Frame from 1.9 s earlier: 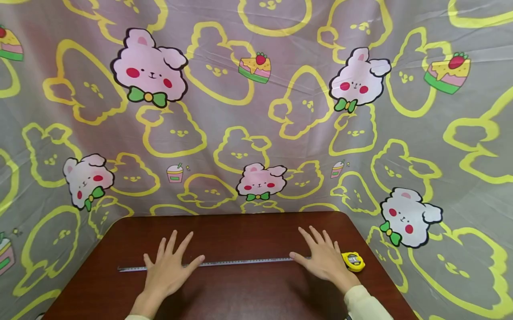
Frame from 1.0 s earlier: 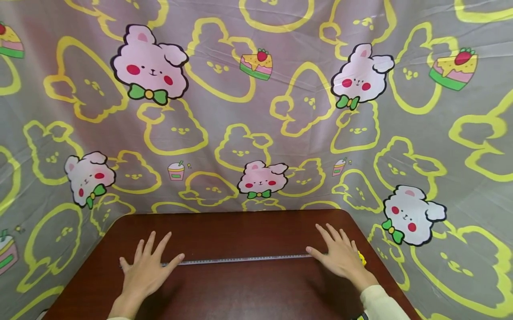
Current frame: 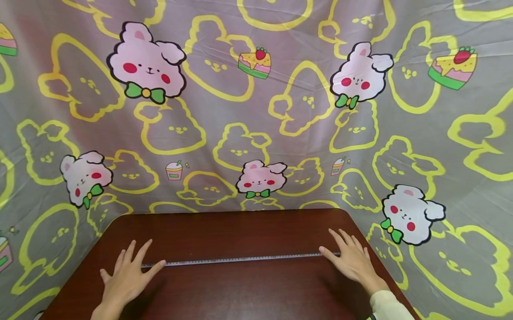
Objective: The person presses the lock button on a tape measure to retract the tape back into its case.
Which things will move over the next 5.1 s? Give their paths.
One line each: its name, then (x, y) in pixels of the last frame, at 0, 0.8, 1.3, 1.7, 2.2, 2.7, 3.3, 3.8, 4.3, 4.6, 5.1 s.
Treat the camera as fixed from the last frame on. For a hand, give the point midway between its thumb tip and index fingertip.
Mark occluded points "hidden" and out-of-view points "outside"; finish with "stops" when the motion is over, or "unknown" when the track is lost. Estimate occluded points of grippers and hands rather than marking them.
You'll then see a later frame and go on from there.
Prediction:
yellow tape measure: (352, 257) (352, 257) (352, 257) (352, 257) (345, 255) (344, 255) (347, 255) (348, 255) (349, 251) (349, 248) (350, 244)
left hand: (155, 251) (141, 258) (130, 262) (125, 262) (126, 263) (124, 265) (120, 263) (115, 261) (109, 256) (106, 255) (100, 248)
right hand: (325, 238) (334, 244) (340, 246) (347, 250) (344, 254) (345, 254) (345, 254) (346, 253) (346, 249) (347, 245) (348, 240)

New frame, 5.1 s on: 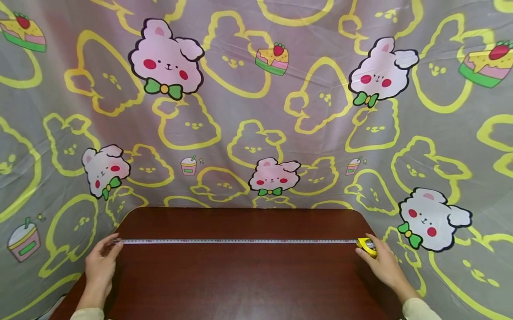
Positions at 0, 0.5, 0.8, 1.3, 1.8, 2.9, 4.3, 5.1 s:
yellow tape measure: (368, 246) (370, 238) (375, 234) (381, 232) (380, 233) (375, 231) (358, 232) (350, 232)
left hand: (117, 238) (113, 233) (111, 230) (111, 222) (112, 222) (118, 221) (130, 222) (134, 224)
right hand: (362, 243) (365, 235) (368, 229) (371, 226) (372, 228) (367, 228) (349, 228) (342, 228)

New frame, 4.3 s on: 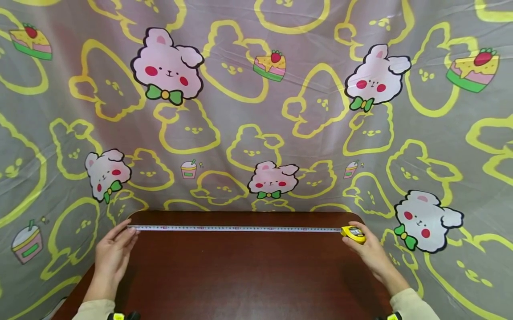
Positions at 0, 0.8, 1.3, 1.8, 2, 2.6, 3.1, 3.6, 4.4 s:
yellow tape measure: (354, 234) (347, 234) (343, 233) (339, 235) (338, 235) (334, 235) (328, 235) (326, 235) (321, 237)
left hand: (131, 224) (135, 227) (139, 228) (143, 230) (144, 231) (149, 232) (154, 231) (156, 234) (166, 233)
right hand: (346, 230) (339, 230) (336, 231) (332, 231) (330, 232) (326, 233) (322, 233) (319, 233) (315, 234)

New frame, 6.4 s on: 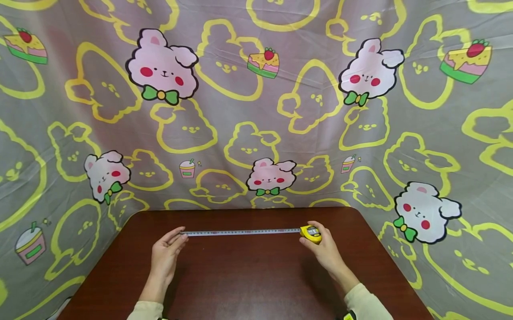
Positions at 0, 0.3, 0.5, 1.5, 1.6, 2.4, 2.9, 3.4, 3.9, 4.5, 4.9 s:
yellow tape measure: (311, 233) (310, 234) (309, 234) (300, 236) (299, 236) (295, 238) (291, 239) (289, 239) (284, 241) (280, 241) (277, 242)
left hand: (185, 231) (187, 232) (188, 232) (199, 234) (200, 234) (205, 234) (210, 236) (215, 236) (220, 236) (225, 237) (231, 238)
right hand: (305, 231) (303, 231) (303, 231) (292, 235) (291, 235) (287, 237) (283, 238) (281, 239) (276, 240) (272, 241) (269, 241)

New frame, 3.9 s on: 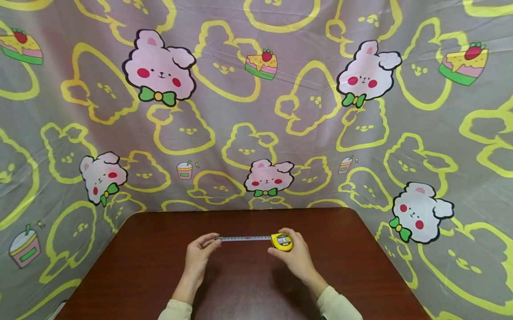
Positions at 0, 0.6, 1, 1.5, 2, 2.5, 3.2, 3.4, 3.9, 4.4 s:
yellow tape measure: (282, 242) (278, 243) (275, 243) (271, 244) (268, 243) (264, 244) (261, 245) (261, 245) (261, 250) (258, 258)
left hand: (218, 238) (223, 239) (229, 240) (235, 241) (241, 240) (248, 239) (252, 239) (251, 239) (243, 239) (242, 240)
right hand: (274, 241) (270, 242) (267, 243) (262, 244) (259, 243) (254, 244) (252, 245) (251, 245) (253, 249) (250, 259)

